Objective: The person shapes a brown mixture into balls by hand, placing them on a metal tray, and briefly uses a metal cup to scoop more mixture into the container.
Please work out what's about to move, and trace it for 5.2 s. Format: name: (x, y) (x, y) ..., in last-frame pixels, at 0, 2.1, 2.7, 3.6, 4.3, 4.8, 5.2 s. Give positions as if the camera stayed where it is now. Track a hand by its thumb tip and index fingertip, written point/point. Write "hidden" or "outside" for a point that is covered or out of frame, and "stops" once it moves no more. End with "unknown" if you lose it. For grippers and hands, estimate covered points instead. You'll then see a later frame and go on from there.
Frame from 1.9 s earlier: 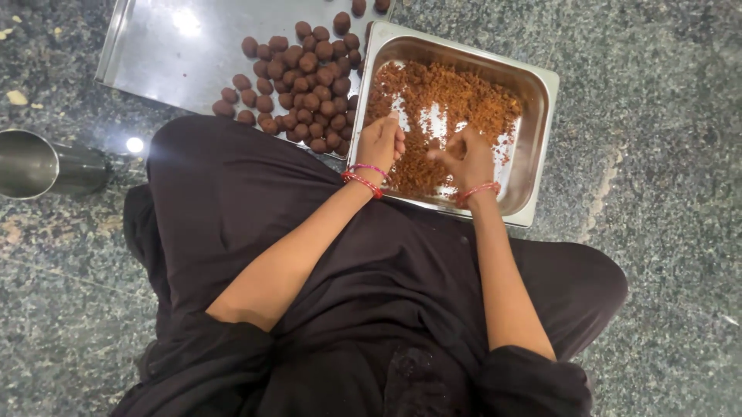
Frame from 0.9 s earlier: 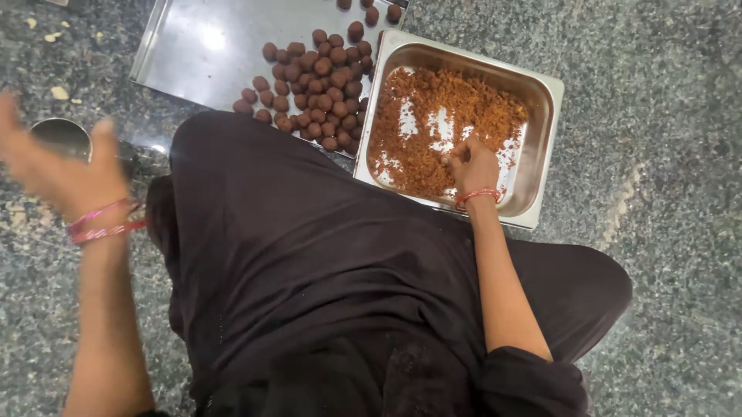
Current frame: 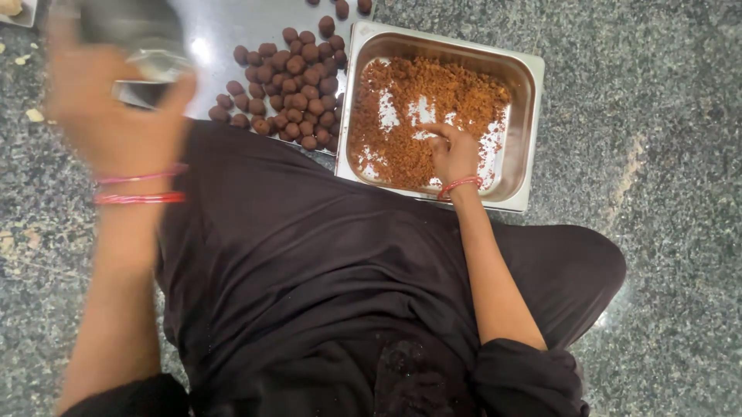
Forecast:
steel cup: (137, 49) (44, 203) (34, 217) (61, 206) stops
left hand: (181, 80)/(137, 69) (21, 195)/(24, 199) (56, 226)/(38, 238) (376, 106)/(383, 109) (355, 91)/(374, 106) (350, 91)/(372, 107) (357, 93)/(378, 112)
right hand: (434, 138)/(429, 129) (417, 167)/(429, 134) (374, 130)/(369, 97) (420, 141)/(416, 137) (398, 147)/(410, 135) (430, 143)/(429, 139) (427, 182)/(444, 148)

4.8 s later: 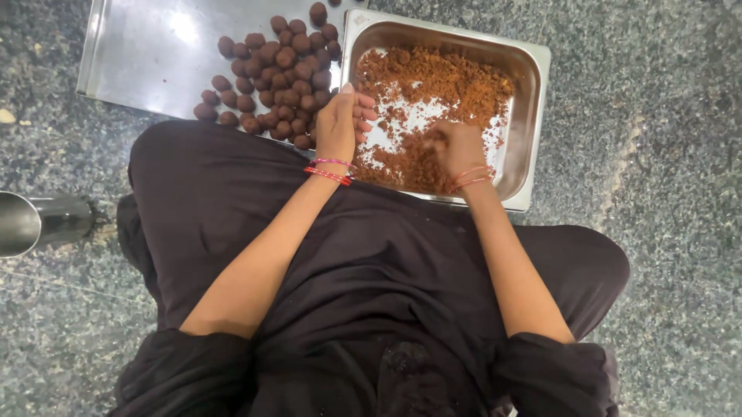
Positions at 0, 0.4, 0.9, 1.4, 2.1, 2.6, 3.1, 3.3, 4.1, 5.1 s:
right hand: (429, 141)/(427, 136) (426, 181)/(444, 145) (440, 148)/(440, 127) (427, 184)/(457, 159) (411, 180)/(407, 139) (439, 139)/(439, 125) (429, 179)/(451, 144) (439, 147)/(441, 138) (378, 180)/(366, 177) (439, 139)/(447, 123)

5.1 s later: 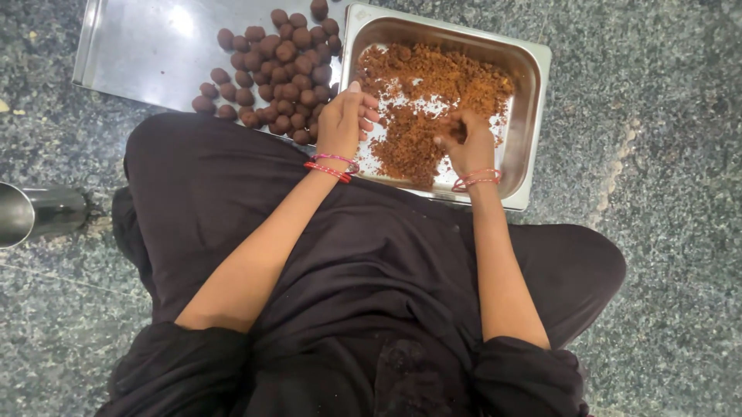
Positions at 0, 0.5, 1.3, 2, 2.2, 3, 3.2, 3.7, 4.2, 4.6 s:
right hand: (438, 136)/(446, 120) (443, 117)/(453, 134) (422, 148)/(428, 114) (460, 126)/(453, 121) (454, 131)/(472, 126) (446, 154)/(440, 132) (448, 146)/(441, 143) (469, 141)/(461, 127) (444, 143)/(446, 119) (444, 139)/(440, 133)

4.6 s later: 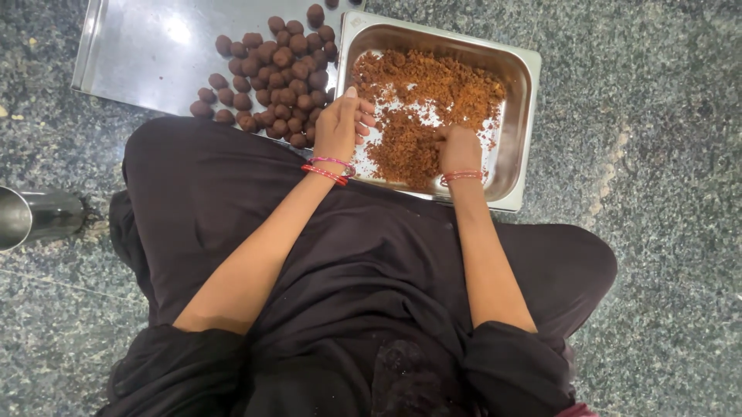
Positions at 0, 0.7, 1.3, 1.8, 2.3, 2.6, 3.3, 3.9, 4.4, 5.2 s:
lump of brown mixture: hidden hidden hidden hidden hidden (469, 136) (458, 138) (448, 139) (448, 135) (439, 128)
right hand: (440, 142)/(436, 136) (442, 147)/(441, 139) (452, 134)/(454, 124) (450, 162)/(456, 144) (457, 151)/(460, 139) (453, 136)/(455, 133) (463, 107)/(463, 146) (436, 140)/(430, 132) (459, 106)/(442, 132) (431, 111)/(421, 129)

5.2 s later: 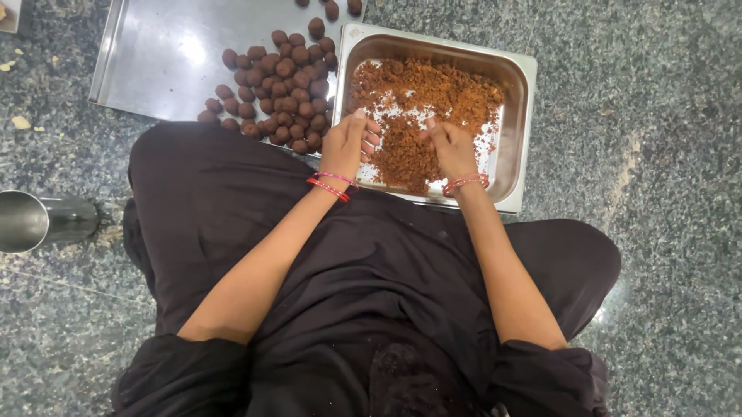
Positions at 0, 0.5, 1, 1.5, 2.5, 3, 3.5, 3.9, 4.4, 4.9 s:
left hand: (358, 110)/(374, 131) (343, 104)/(364, 122) stops
right hand: (431, 122)/(422, 140) (426, 135)/(428, 135) (456, 119)/(444, 149) (420, 145)/(430, 130) (417, 141)/(419, 144) (434, 123)/(439, 150) (430, 128)/(426, 137) (430, 127)/(427, 147) (433, 140)/(424, 131) (423, 140)/(421, 135)

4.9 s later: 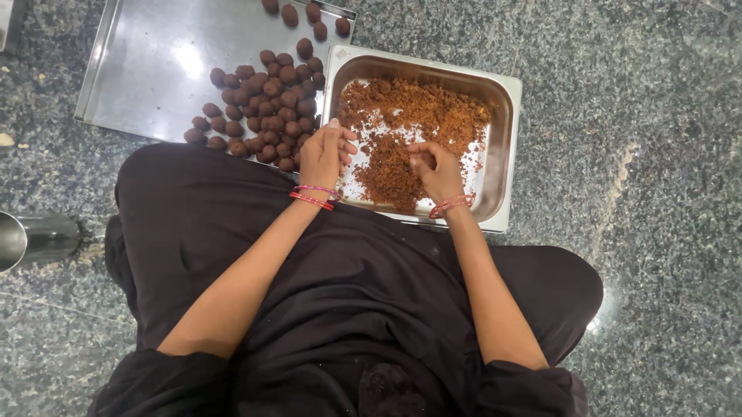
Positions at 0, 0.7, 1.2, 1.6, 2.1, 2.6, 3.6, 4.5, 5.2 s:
lump of brown mixture: (427, 160) (436, 154) (433, 155) (433, 156) (436, 155) (430, 159) (434, 158) (444, 154) (429, 160)
right hand: (412, 157)/(411, 153) (428, 134)/(428, 166) (429, 140)/(418, 150) (417, 145)/(417, 162) (420, 138)/(424, 163) (411, 148)/(413, 161) (418, 143)/(417, 163) (429, 135)/(434, 166) (411, 148)/(414, 163)

